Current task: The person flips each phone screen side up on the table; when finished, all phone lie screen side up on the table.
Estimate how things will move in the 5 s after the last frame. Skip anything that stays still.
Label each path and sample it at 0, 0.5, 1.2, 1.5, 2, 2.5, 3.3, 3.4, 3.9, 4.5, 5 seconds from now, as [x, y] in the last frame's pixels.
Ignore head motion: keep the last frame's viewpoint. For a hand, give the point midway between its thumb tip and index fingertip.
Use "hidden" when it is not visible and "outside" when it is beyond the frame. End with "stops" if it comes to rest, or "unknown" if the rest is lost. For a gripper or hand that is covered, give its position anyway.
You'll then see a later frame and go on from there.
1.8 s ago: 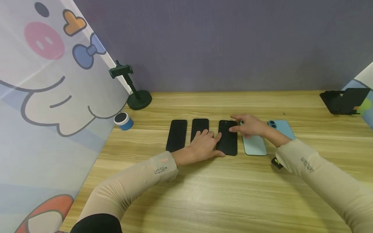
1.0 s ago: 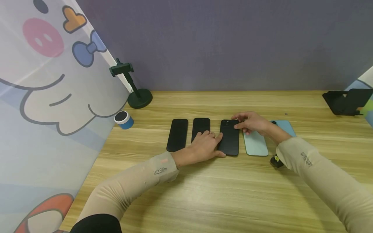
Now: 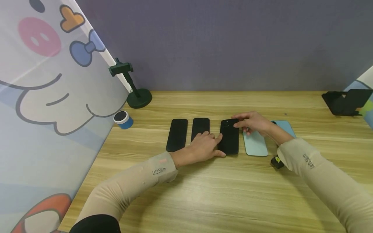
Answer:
black smartphone: [230, 137] [230, 137] [230, 136] [230, 135] [230, 135] [230, 133] [228, 131] [228, 131] [227, 128] [225, 129] [225, 124]
left hand: [226, 146] [226, 147] [242, 148] [243, 149] [241, 147] [239, 144] [233, 141] [233, 141] [229, 137] [218, 129] [216, 125]
right hand: [234, 121] [235, 123] [235, 123] [235, 123] [235, 123] [235, 120] [233, 116] [233, 116] [231, 114] [238, 109] [239, 113]

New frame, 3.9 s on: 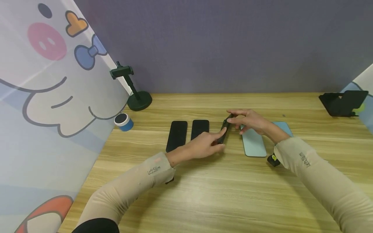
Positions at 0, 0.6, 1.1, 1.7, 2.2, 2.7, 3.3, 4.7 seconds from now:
black smartphone: [225, 129] [224, 130] [223, 125] [223, 121] [224, 125] [227, 129] [228, 131] [228, 134]
left hand: [227, 138] [217, 130] [215, 126] [216, 125] [219, 129] [221, 134] [222, 136] [221, 140]
right hand: [229, 115] [236, 110] [237, 114] [235, 111] [235, 113] [235, 118] [234, 121] [231, 124]

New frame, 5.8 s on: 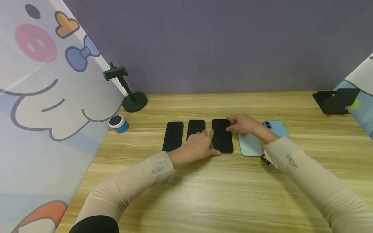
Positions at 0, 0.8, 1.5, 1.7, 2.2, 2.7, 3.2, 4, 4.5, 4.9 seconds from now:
black smartphone: [222, 136] [222, 135] [223, 135] [219, 127] stops
left hand: [218, 143] [217, 143] [217, 143] [219, 140] [240, 141] [249, 148] stops
right hand: [228, 124] [227, 124] [227, 124] [231, 119] [255, 120] [252, 122] stops

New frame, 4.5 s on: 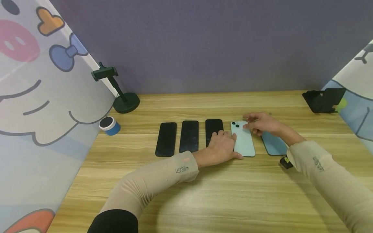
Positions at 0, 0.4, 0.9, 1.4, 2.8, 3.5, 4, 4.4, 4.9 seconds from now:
pale mint-backed smartphone: [243, 138] [243, 138] [242, 137] [243, 136] [243, 134] [242, 132] [241, 130] stops
left hand: [242, 147] [242, 147] [241, 146] [241, 146] [258, 145] [252, 142] [250, 141] [249, 141] [245, 136]
right hand: [245, 121] [244, 122] [243, 122] [246, 122] [247, 120] [248, 118] [247, 116] [247, 115] [246, 113]

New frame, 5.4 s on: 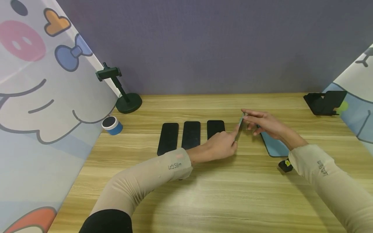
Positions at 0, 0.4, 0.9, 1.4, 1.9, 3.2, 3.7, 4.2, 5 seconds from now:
pale mint-backed smartphone: [239, 128] [239, 130] [237, 124] [241, 122] [241, 125] [241, 133] [242, 135] stops
left hand: [240, 133] [236, 130] [232, 124] [236, 124] [235, 127] [236, 138] stops
right hand: [246, 113] [248, 113] [252, 117] [255, 115] [254, 116] [250, 125] [249, 127] stops

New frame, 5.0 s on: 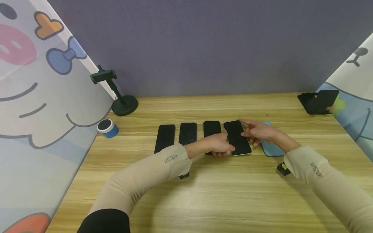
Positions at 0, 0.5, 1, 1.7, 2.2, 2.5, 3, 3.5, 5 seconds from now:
pale mint-backed smartphone: [237, 137] [236, 139] [237, 138] [235, 137] [235, 137] [236, 136] [234, 130] stops
blue smartphone: [270, 146] [270, 146] [270, 146] [270, 146] [270, 146] [270, 146] [270, 146] [270, 146] [266, 135]
left hand: [232, 140] [234, 146] [235, 146] [233, 145] [232, 144] [232, 144] [243, 138] [265, 144] [267, 146]
right hand: [242, 127] [241, 126] [241, 126] [240, 126] [240, 126] [240, 126] [264, 120] [272, 125] [271, 126]

